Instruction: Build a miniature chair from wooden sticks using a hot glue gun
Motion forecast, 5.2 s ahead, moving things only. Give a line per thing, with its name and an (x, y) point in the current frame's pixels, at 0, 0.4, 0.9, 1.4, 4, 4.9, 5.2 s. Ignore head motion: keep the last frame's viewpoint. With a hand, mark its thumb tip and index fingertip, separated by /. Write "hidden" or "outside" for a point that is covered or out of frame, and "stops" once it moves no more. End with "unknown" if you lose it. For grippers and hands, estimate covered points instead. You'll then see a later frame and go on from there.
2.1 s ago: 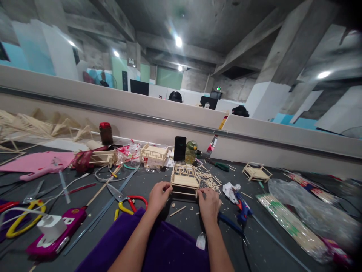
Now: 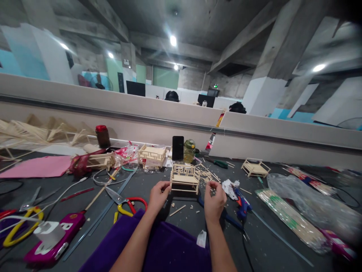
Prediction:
left hand: (170, 186)/(173, 185) (171, 184)/(171, 183) (169, 189)/(170, 184) (156, 180)/(156, 175) (168, 174)/(167, 171) (163, 175)/(161, 173) (160, 175)/(162, 174)
right hand: (211, 186)/(210, 183) (202, 187)/(202, 183) (197, 194)/(194, 187) (206, 188)/(204, 179) (211, 168)/(202, 172) (208, 176)/(206, 174) (207, 176)/(203, 177)

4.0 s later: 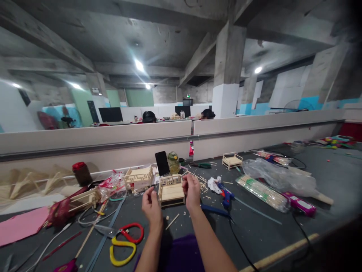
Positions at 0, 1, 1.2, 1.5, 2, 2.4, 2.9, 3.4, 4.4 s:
left hand: (154, 191)/(154, 188) (152, 194)/(150, 192) (149, 195)/(152, 193) (146, 196)/(151, 194) (154, 196)/(156, 198) (163, 215)/(165, 214) (151, 195)/(152, 198) (143, 198)/(151, 182) (148, 201)/(147, 200)
right hand: (188, 174)/(183, 179) (191, 181)/(190, 179) (190, 181)/(188, 183) (192, 183)/(191, 178) (191, 183)/(189, 179) (199, 177)/(199, 176) (181, 188)/(175, 181) (145, 215)/(144, 193) (191, 178)/(192, 179)

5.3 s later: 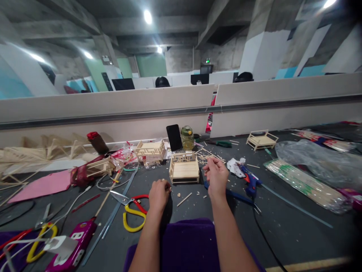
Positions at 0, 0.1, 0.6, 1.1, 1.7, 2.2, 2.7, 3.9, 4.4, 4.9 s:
miniature wooden stick chair: (184, 168) (184, 168) (184, 168) (184, 168) (184, 168) (184, 168) (184, 168) (178, 166) stops
tiny wooden stick piece: hidden (169, 189) (172, 179) (173, 179) (172, 171) (176, 176) hidden hidden hidden hidden
left hand: (169, 189)/(170, 189) (169, 188)/(170, 189) (172, 179)/(172, 180) (173, 178)/(173, 178) (172, 175)/(172, 172) (175, 174)/(178, 180) (187, 181)/(186, 186) (181, 177)/(172, 171) (185, 182)/(173, 166) (176, 176)/(175, 171)
right hand: (209, 158)/(208, 161) (210, 158)/(208, 161) (183, 171)/(182, 172) (176, 177)/(176, 180) (201, 159)/(199, 157) (176, 179)/(173, 174) (219, 160)/(216, 162) (203, 162)/(202, 163) (203, 163)/(202, 164) (200, 164)/(200, 166)

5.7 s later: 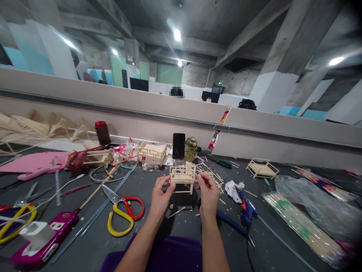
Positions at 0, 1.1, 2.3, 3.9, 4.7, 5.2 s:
left hand: (174, 183)/(173, 176) (174, 183)/(172, 175) (172, 181)/(168, 174) (172, 182)/(168, 174) (171, 180)/(170, 171) (178, 175)/(171, 158)
right hand: (200, 176)/(200, 174) (213, 177)/(212, 178) (238, 184)/(231, 185) (209, 178)/(206, 176) (192, 179)/(190, 178) (193, 179)/(190, 178)

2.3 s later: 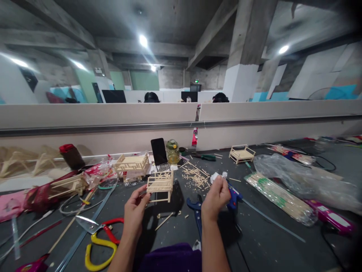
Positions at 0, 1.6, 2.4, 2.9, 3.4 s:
left hand: (151, 192)/(148, 185) (152, 192)/(149, 186) (151, 191)/(150, 181) (158, 184)/(148, 168) (161, 184)/(165, 171)
right hand: (214, 178)/(209, 180) (189, 178)/(186, 177) (172, 184)/(170, 183) stops

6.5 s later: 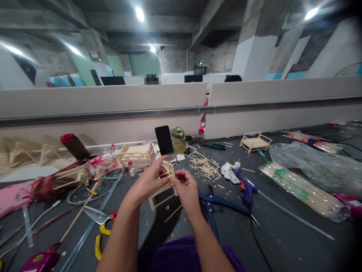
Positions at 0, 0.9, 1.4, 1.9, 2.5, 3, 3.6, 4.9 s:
miniature wooden stick chair: (163, 187) (163, 187) (162, 189) (158, 191) (159, 191) (164, 182) stops
right hand: (175, 178)/(174, 175) (177, 175)/(177, 174) (176, 179)/(176, 177) (177, 189)/(172, 184) (183, 175)/(179, 176) (184, 184)/(177, 179) (186, 184)/(181, 177) (213, 181)/(211, 182)

